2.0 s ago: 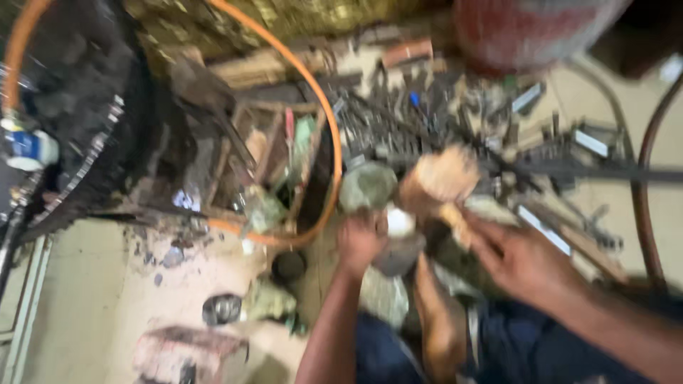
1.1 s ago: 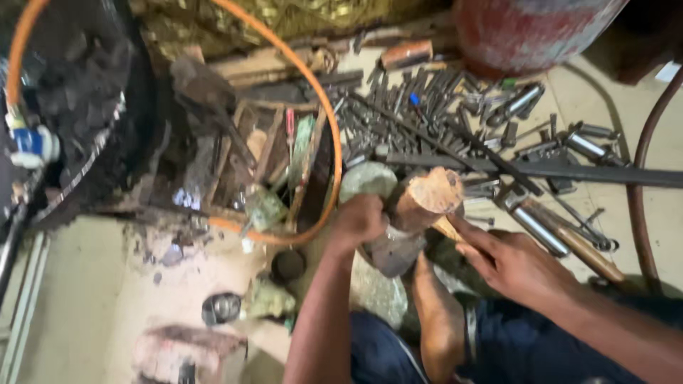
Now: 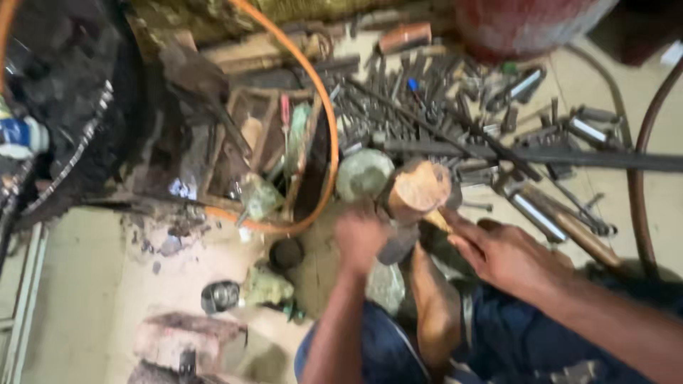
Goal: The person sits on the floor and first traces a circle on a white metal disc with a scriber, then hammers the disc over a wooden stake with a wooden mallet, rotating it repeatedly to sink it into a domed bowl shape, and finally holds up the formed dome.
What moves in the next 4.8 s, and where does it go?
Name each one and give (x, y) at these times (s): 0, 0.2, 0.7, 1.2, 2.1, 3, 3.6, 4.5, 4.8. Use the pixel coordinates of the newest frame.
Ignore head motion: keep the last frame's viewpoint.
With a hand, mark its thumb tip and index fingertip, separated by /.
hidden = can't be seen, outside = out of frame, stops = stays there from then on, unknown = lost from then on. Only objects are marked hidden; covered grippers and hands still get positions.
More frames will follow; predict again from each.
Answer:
wooden mallet: (418, 192) (421, 190) (430, 174) (424, 187) (441, 169) (431, 165) (413, 189) (422, 195) (424, 192)
left hand: (374, 212)/(367, 202) (381, 203)/(374, 198) (379, 209)/(373, 215) (383, 204)/(374, 201) (383, 214)/(379, 217) (378, 208)/(374, 208) (382, 212)/(374, 211) (383, 215)/(377, 217) (386, 221)/(382, 218)
right hand: (453, 245)/(440, 202) (455, 244)/(447, 202) (460, 234)/(457, 209) (466, 240)/(461, 203) (459, 228)/(461, 198) (462, 229)/(459, 203) (453, 245)/(442, 215) (457, 246)/(452, 214) (455, 243)/(450, 211)

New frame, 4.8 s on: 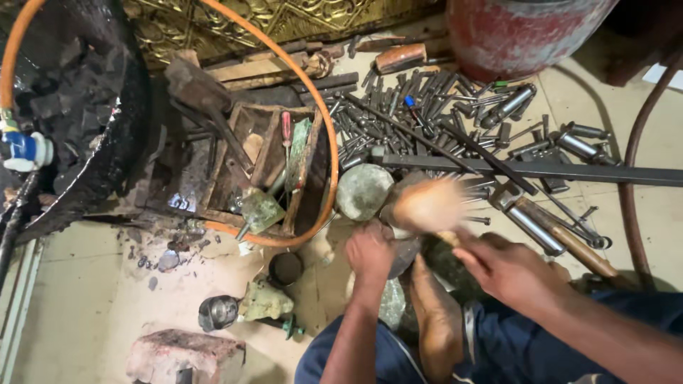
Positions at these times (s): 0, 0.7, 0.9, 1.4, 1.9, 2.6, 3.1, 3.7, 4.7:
white metal dome: (396, 228) (397, 224) (396, 220) (392, 230) (396, 220) (390, 228) (390, 229) (389, 230) (532, 374)
wooden mallet: (427, 206) (439, 197) (448, 178) (425, 206) (449, 180) (433, 205) (425, 207) (429, 210) (493, 368)
left hand: (387, 235)/(384, 232) (380, 217)/(375, 212) (382, 222)/(377, 224) (385, 231)/(381, 236) (384, 218)/(377, 219) (382, 219)/(373, 218) (380, 216)/(375, 212) (388, 230)/(376, 227) outside/(563, 347)
right hand: (459, 256)/(453, 224) (464, 253)/(459, 217) (472, 243)/(473, 213) (460, 257)/(450, 220) (469, 242)/(470, 214) (458, 254)/(451, 217) (457, 254)/(452, 220) (462, 262)/(458, 228) outside/(545, 356)

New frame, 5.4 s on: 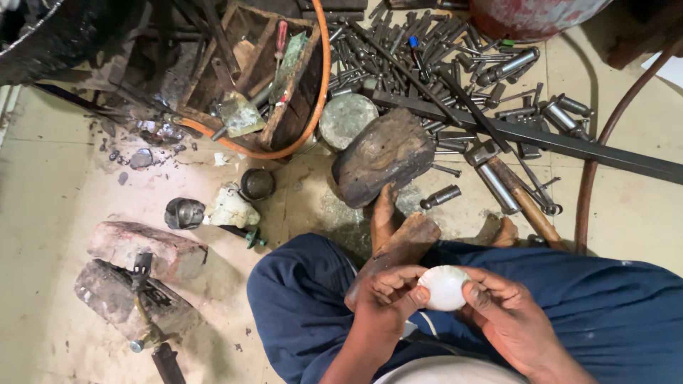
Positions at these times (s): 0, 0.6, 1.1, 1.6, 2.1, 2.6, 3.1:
white metal dome: (444, 288) (447, 296) (438, 298) (429, 289) (430, 292) (429, 292) (399, 280)
left hand: (432, 290)/(436, 278) (438, 305)/(438, 296) (431, 308)/(425, 298) (432, 317)/(424, 289) (426, 327)/(409, 263) (430, 324)/(417, 267) (394, 299)/(391, 252)
right hand: (470, 287)/(451, 274) (466, 300)/(452, 283) (456, 306)/(444, 290) (452, 313)/(446, 305) (447, 322)/(448, 261) (440, 317)/(447, 253) (421, 320)/(424, 254)

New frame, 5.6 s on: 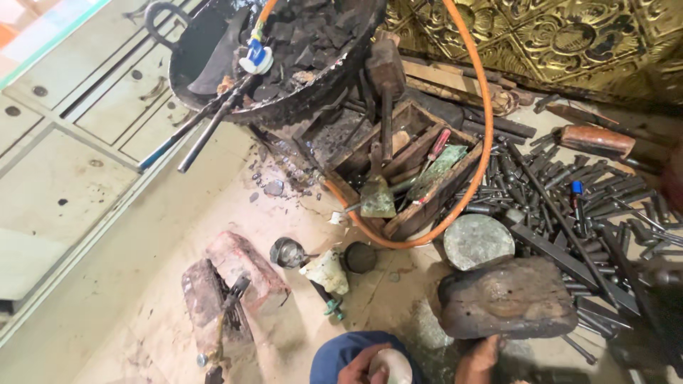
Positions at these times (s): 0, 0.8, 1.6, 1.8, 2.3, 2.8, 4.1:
white metal dome: (391, 369) (505, 293) (502, 289) (501, 288) (502, 291) (502, 292) (506, 297)
steel ball-end doming punch: hidden (568, 301) (547, 286) (525, 286) (529, 290) (547, 284) (552, 280)
left hand: (386, 364)/(388, 346) (499, 282)/(496, 280) (484, 284)/(486, 279) (483, 285)/(482, 282) (484, 289)/(481, 288) (495, 276)/(494, 273) (484, 295)/(485, 285)
right hand: (654, 331)/(670, 319) (559, 320)/(573, 283) (535, 298)/(536, 267) (531, 301)/(536, 273) (529, 312)/(524, 279) (542, 295)/(551, 258) (537, 296)/(537, 264)

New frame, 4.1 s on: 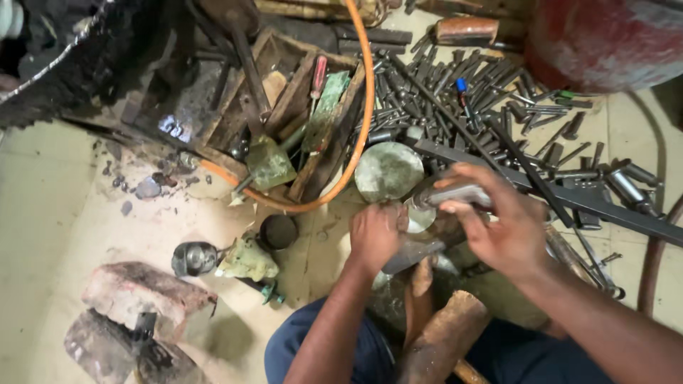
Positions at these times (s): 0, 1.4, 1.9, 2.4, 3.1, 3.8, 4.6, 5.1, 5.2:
steel ball-end doming punch: (454, 196) (431, 215) (425, 215) (430, 221) (445, 209) (464, 203) (440, 210) (431, 217) (437, 214)
left hand: (400, 222)/(398, 211) (400, 215)/(397, 212) (404, 206)/(403, 200) (399, 216)/(397, 214) (401, 228)/(400, 224) (405, 204)/(400, 205) (400, 216)/(398, 206) (406, 197)/(407, 195) (409, 196)/(405, 197)
right hand: (445, 212)/(436, 180) (437, 217)/(427, 188) (430, 227)/(410, 194) (438, 222)/(424, 192) (441, 219)/(436, 186) (441, 213)/(440, 182) (440, 217)/(439, 185) (436, 226)/(428, 189) (439, 221)/(436, 182)

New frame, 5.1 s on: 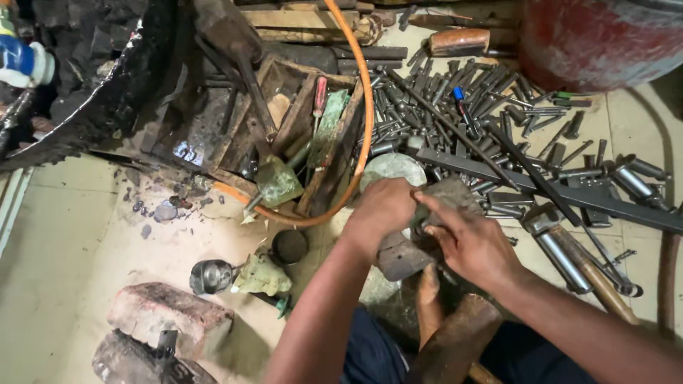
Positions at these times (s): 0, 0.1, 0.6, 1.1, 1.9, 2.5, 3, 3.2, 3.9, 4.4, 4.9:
steel ball-end doming punch: (431, 222) (437, 218) (447, 210) (443, 212) (439, 218) (435, 223) (437, 217) (450, 213) (454, 201) (451, 212) (439, 217)
left hand: (408, 204)/(408, 202) (411, 202)/(408, 204) (401, 221)/(401, 218) (400, 232)/(403, 226) (409, 213)/(403, 217) (409, 217)/(404, 217) (416, 212)/(415, 203) (411, 208)/(408, 206) (405, 223)/(403, 219) (411, 204)/(408, 204) (404, 219)/(400, 219)
right hand: (436, 230)/(425, 194) (439, 225)/(432, 187) (439, 224)/(432, 194) (437, 221)/(437, 191) (442, 222)/(442, 191) (440, 225)/(432, 193) (434, 229)/(420, 199) (443, 218)/(444, 185) (438, 226)/(432, 196) (444, 218)/(444, 187) (438, 233)/(428, 201)

